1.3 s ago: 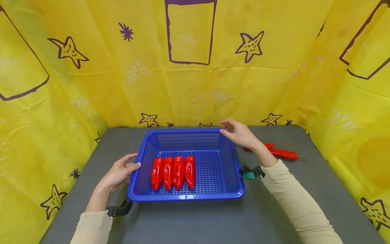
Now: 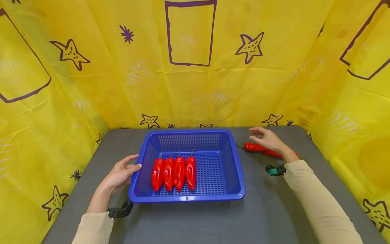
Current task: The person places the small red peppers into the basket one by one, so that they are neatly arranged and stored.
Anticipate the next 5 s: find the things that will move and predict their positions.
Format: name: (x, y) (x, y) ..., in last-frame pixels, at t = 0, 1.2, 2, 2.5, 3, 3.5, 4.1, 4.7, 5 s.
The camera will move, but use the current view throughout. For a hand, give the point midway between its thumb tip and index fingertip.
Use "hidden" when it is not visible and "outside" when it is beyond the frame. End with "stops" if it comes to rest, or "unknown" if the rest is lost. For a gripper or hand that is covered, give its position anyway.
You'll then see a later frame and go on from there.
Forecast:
small red pepper: (257, 148) (257, 147) (255, 146) (255, 145) (256, 140) (253, 138) (248, 136) (236, 135) (228, 136)
right hand: (248, 134) (255, 144) (254, 147) (253, 145) (255, 141) (252, 138) (244, 134) (231, 133) (223, 134)

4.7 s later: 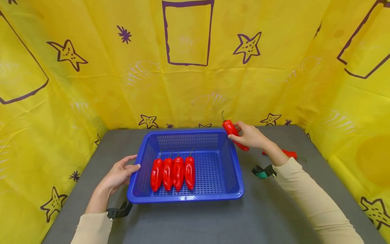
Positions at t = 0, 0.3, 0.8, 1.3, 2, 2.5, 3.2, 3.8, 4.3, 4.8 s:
small red pepper: (235, 134) (226, 136) (218, 140) (212, 147) (207, 157) (206, 162) (206, 166) (205, 167) stops
right hand: (229, 132) (221, 133) (213, 139) (207, 146) (201, 157) (200, 162) (200, 167) (199, 165) stops

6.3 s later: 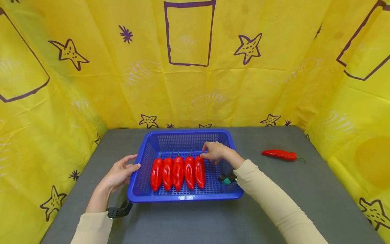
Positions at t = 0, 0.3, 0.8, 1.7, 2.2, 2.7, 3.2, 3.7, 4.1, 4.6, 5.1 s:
right hand: (200, 155) (200, 152) (209, 143) (243, 136) (264, 139) (283, 145) (294, 153) (296, 157) (295, 156) (292, 153) (291, 153)

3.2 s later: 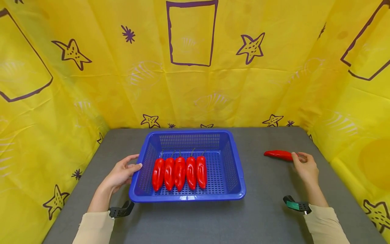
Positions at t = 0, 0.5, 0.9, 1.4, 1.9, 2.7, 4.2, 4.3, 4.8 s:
right hand: (297, 154) (299, 157) (298, 157) (295, 154) (293, 153) (289, 151) (286, 152) (286, 152) (284, 145)

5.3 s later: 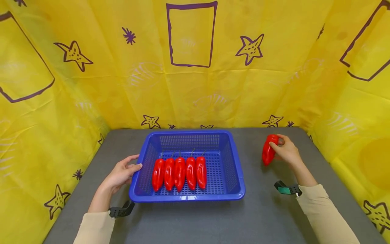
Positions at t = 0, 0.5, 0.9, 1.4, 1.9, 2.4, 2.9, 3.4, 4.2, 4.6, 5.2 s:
small red pepper: (269, 149) (258, 145) (249, 143) (235, 146) (224, 148) (216, 153) (212, 160) (212, 165) (211, 170) (211, 172) hidden
right hand: (273, 139) (260, 133) (249, 131) (233, 134) (222, 136) (212, 142) (207, 150) (207, 155) (207, 160) (209, 161) unknown

